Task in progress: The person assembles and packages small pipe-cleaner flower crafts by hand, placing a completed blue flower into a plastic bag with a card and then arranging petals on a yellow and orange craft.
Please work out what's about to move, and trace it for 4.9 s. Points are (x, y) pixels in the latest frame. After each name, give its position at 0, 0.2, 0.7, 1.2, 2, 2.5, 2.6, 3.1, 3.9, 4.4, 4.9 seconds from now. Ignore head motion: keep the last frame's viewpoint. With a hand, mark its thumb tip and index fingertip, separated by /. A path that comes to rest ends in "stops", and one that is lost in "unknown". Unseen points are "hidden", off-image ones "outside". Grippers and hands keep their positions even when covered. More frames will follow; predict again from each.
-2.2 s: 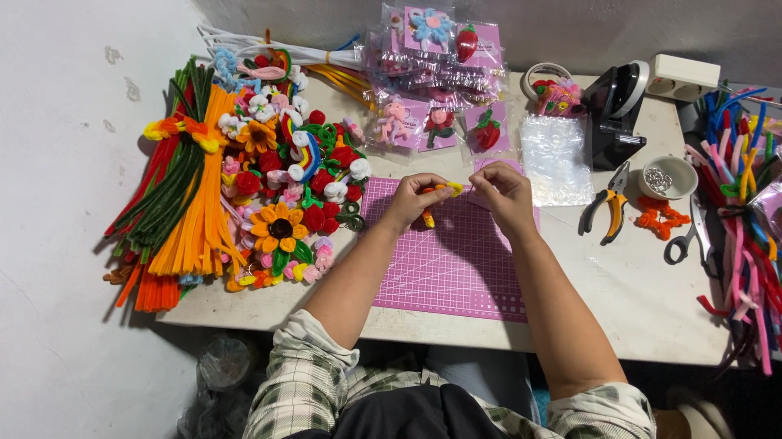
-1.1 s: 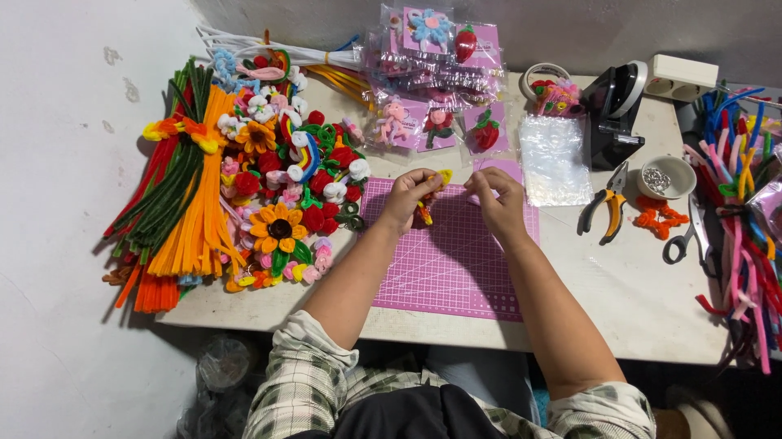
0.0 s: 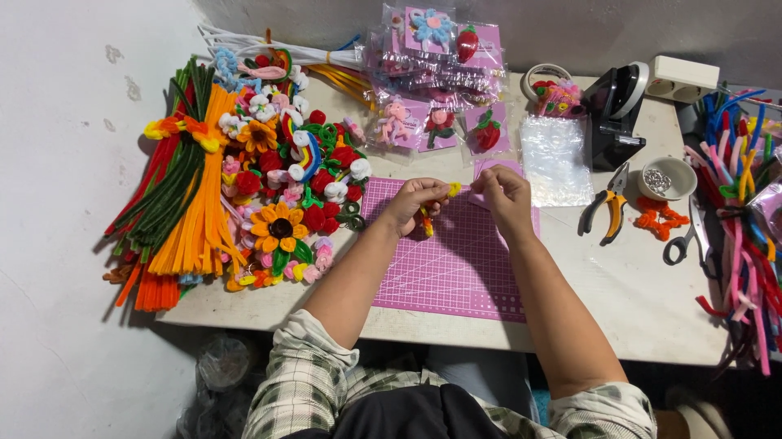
yellow and orange pipe-cleaner craft: (434, 204) (435, 205) (435, 206) (438, 195) (445, 193) (457, 195) (457, 195) (446, 177) (437, 179) stops
left hand: (448, 186)/(450, 189) (451, 189)/(454, 190) (453, 190)/(455, 191) (449, 189)/(450, 186) (450, 184)/(449, 181) (460, 205)/(460, 200) (460, 199)/(459, 194) (449, 180)/(443, 175) (451, 190)/(449, 182) (453, 191)/(451, 182) (453, 195)/(449, 188)
right hand: (479, 170)/(471, 187) (447, 199)/(451, 183) (448, 201)/(449, 183) (458, 193)/(464, 163) (457, 191)/(451, 181) (476, 175)/(475, 167) (481, 172)/(477, 164) (445, 200)/(448, 178) (456, 195)/(458, 184) (467, 182)/(466, 182) (461, 189)/(461, 191)

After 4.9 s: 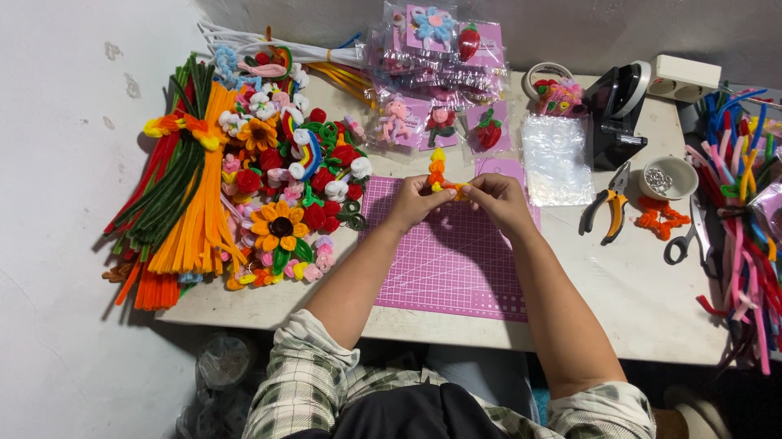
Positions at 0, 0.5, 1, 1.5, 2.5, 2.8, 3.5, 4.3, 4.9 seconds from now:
left hand: (454, 194)/(451, 187) (450, 190)/(447, 187) (448, 187)/(446, 186) (455, 192)/(450, 184) (462, 207)/(458, 194) (460, 197)/(453, 187) (461, 196)/(458, 202) (445, 178)/(445, 183) (457, 192)/(452, 197)
right hand: (462, 188)/(462, 190) (471, 178)/(467, 176) (458, 196)/(462, 181) (454, 197)/(455, 174) (455, 195)/(458, 193) (484, 169)/(477, 185) (459, 186)/(461, 190) (477, 173)/(472, 189) (461, 183)/(461, 171)

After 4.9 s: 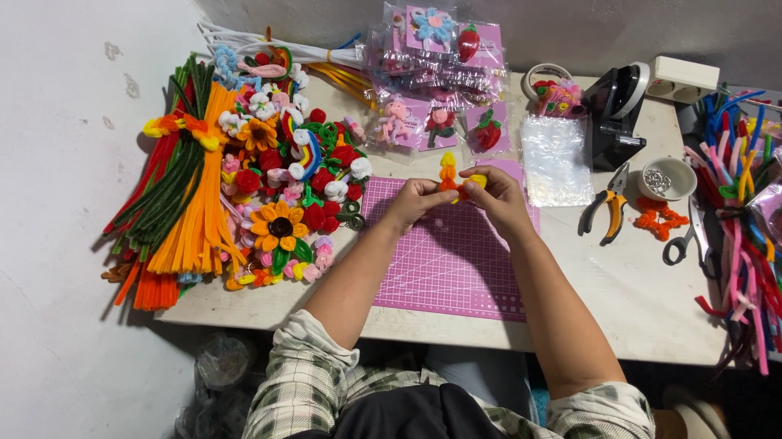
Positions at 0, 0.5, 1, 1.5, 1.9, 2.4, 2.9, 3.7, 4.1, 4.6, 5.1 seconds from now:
yellow and orange pipe-cleaner craft: (455, 183) (451, 176) (449, 175) (447, 174) (449, 181) (445, 180) (457, 199) (444, 192) (445, 202) (456, 202) (454, 203)
left hand: (456, 192)/(451, 197) (462, 188)/(453, 192) (466, 187)/(455, 194) (457, 184)/(447, 190) (455, 192)/(447, 198) (458, 190)/(448, 195) (467, 214)/(456, 214) (453, 190)/(445, 195) (440, 175)/(445, 170) (441, 173)/(443, 167) (452, 183)/(448, 182)
right hand: (461, 183)/(460, 171) (456, 185)/(463, 190) (454, 189)/(462, 187) (457, 196)/(461, 195) (464, 182)/(467, 171) (455, 197)/(457, 172) (482, 174)/(480, 153) (471, 188)/(470, 176) (449, 205)/(449, 196) stops

